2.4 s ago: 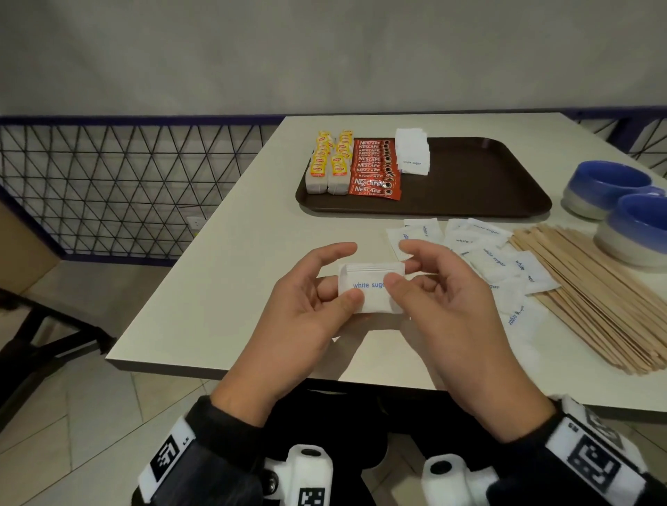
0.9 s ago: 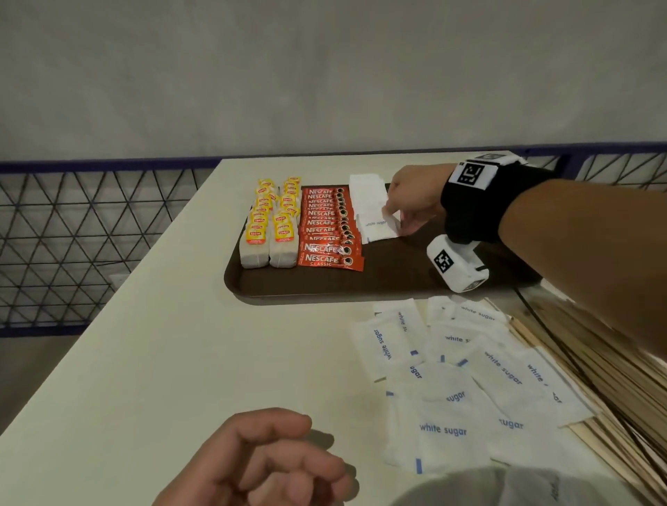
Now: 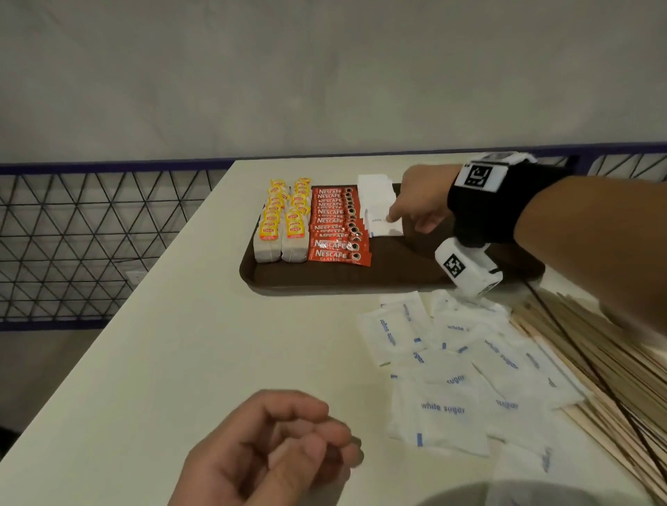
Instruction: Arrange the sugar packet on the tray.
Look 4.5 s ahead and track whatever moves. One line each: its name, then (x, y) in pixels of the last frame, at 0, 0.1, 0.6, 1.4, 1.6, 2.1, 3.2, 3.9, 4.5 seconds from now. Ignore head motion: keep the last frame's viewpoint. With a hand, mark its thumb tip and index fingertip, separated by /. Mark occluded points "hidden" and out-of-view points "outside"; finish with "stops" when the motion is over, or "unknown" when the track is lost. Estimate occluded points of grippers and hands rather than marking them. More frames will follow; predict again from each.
white sugar packet: hidden outside outside outside (376, 494) (338, 422) (349, 437) (347, 432) (348, 437)
white sugar packet: hidden hidden hidden hidden hidden hidden (442, 455) outside outside
left hand: outside/(331, 434) (353, 485)/(332, 440) (332, 454)/(329, 433) (356, 468)/(355, 450) (332, 464)/(333, 426) (311, 447)/(316, 393) (320, 467)/(328, 404) (313, 459)/(326, 401) (314, 461)/(327, 404)
right hand: (387, 219)/(404, 218) (393, 222)/(406, 219) outside/(515, 462) outside/(354, 484) outside/(374, 433) (425, 430)/(415, 382) (433, 458)/(423, 434) outside/(423, 468) outside

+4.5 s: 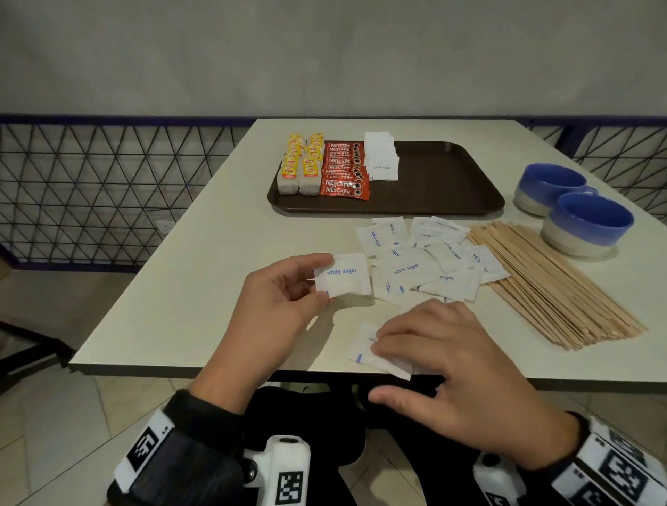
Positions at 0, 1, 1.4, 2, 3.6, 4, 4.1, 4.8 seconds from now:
white sugar packet: (343, 275) (358, 294) (361, 302) (370, 313) (383, 177) stops
white sugar packet: (381, 351) (358, 294) (361, 302) (370, 313) (383, 177) stops
left hand: (321, 297)/(331, 263) (340, 307)/(336, 254) (347, 313)/(348, 266) (359, 328)/(361, 312) (348, 303)/(349, 306) (344, 293)/(344, 295) (343, 292)/(340, 296) (337, 295)/(338, 287)
right hand: (375, 386)/(376, 356) (381, 304)/(393, 251) (384, 303)/(389, 275) (388, 307)/(382, 299) (381, 190)/(387, 175) (370, 179)/(387, 169) (372, 180)/(387, 173) (399, 232)/(389, 216)

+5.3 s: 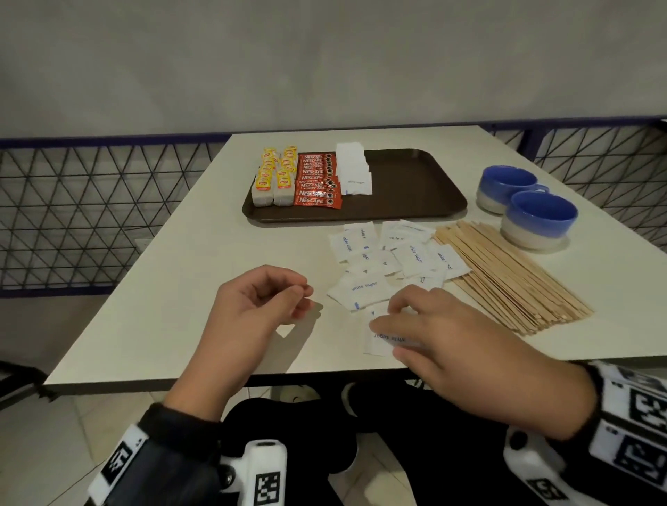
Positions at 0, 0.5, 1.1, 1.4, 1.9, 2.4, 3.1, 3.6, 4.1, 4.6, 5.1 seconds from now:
white sugar packet: (392, 335) (404, 349) (433, 377) (441, 362) (321, 310) (340, 302) (367, 289) (369, 308) (328, 295) (328, 300) (325, 301)
white sugar packet: hidden (408, 319) (415, 336) (419, 339) (311, 284) (303, 295) (296, 294) (298, 302) (298, 271) (320, 295) (319, 294)
left hand: (293, 293)/(302, 288) (315, 306)/(325, 303) (312, 299)/(321, 297) (310, 299)/(319, 296) (304, 288)/(307, 270) (311, 304)/(301, 263) (291, 307)/(285, 300) (308, 285)/(289, 294) (301, 299)/(302, 268) (313, 304)/(325, 294) (312, 312)/(313, 265)
right hand: (392, 349)/(366, 329) (411, 376)/(389, 337) (449, 376)/(421, 353) (448, 358)/(422, 341) (349, 313)/(315, 299) (325, 290)/(332, 270) (372, 276)/(365, 279) (376, 296)/(367, 305) (340, 290)/(341, 293) (340, 288)/(342, 282) (334, 303)/(323, 277)

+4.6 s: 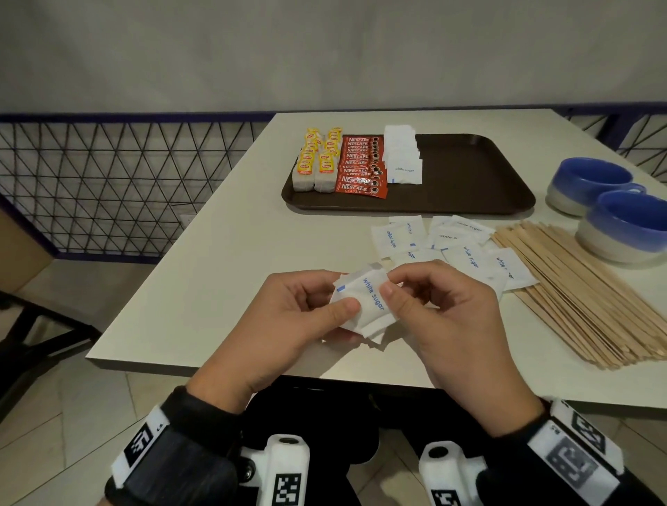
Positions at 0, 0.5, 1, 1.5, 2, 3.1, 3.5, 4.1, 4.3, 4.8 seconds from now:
white sugar packet: (367, 300) (363, 301) (368, 295) (364, 296) (356, 304) (419, 178) (409, 179) stops
white sugar packet: (360, 297) (359, 296) (368, 293) (364, 295) (356, 304) (419, 178) (409, 179) (406, 180) (407, 174) (405, 173)
left hand: (352, 306)/(365, 296) (349, 315)/(354, 263) (340, 294)/(353, 279) (336, 291)/(345, 288) (335, 280)/(336, 295) (337, 269)/(344, 288) (339, 285)/(342, 298) (348, 299)/(343, 309) (346, 293)/(341, 303) (341, 304)/(343, 308)
right hand: (383, 291)/(386, 285) (375, 307)/(366, 279) (390, 291)/(388, 275) (391, 285)/(383, 281) (389, 296)/(381, 285) (424, 173)/(425, 178) (415, 173)/(415, 170) (399, 199)/(407, 163) (405, 195)/(407, 153) (398, 193)/(399, 142)

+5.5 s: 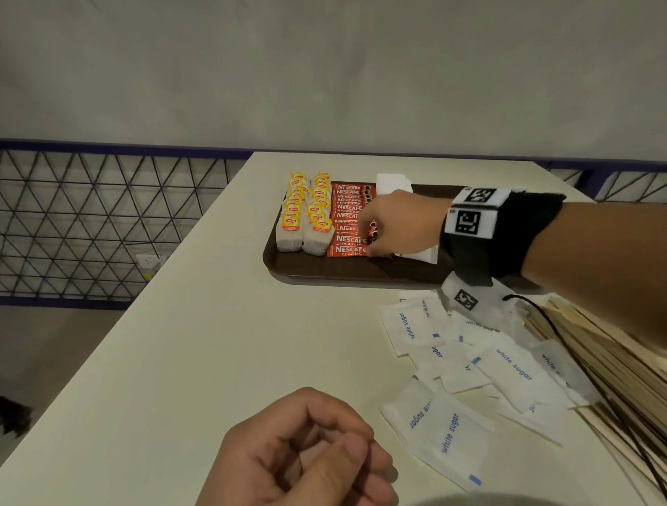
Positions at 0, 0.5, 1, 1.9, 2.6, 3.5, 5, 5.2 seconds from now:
small stack of white sugar packets: (444, 433) (444, 433) (444, 433) (444, 433) (444, 433) (444, 433) (475, 427) (459, 415)
left hand: (383, 494)/(368, 478) outside/(366, 460) unknown
right hand: (362, 247)/(361, 235) (418, 254)/(437, 246) unknown

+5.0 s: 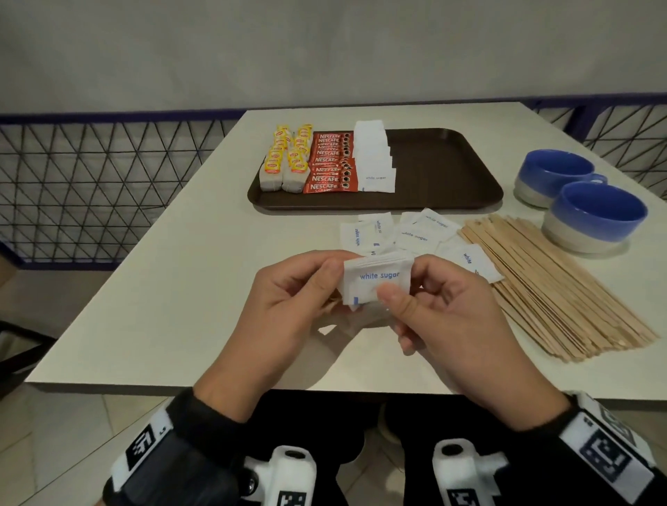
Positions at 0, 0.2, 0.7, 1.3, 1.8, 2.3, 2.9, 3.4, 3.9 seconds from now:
small stack of white sugar packets: (376, 280) (369, 278) (378, 285) (381, 295) (381, 305) (380, 311) (376, 312) (400, 300) hidden
left hand: (340, 268)/(363, 268) (367, 300)/(358, 254) (359, 302)/(362, 270) (360, 310)/(370, 281) (361, 308)/(372, 290) (361, 302)/(367, 300) (356, 294)/(362, 301) (367, 297)/(361, 296) unknown
right hand: (384, 289)/(388, 290) (382, 289)/(391, 299) (385, 296)/(386, 262) (391, 284)/(388, 276) (387, 293)/(386, 286) (385, 299)/(386, 293) stops

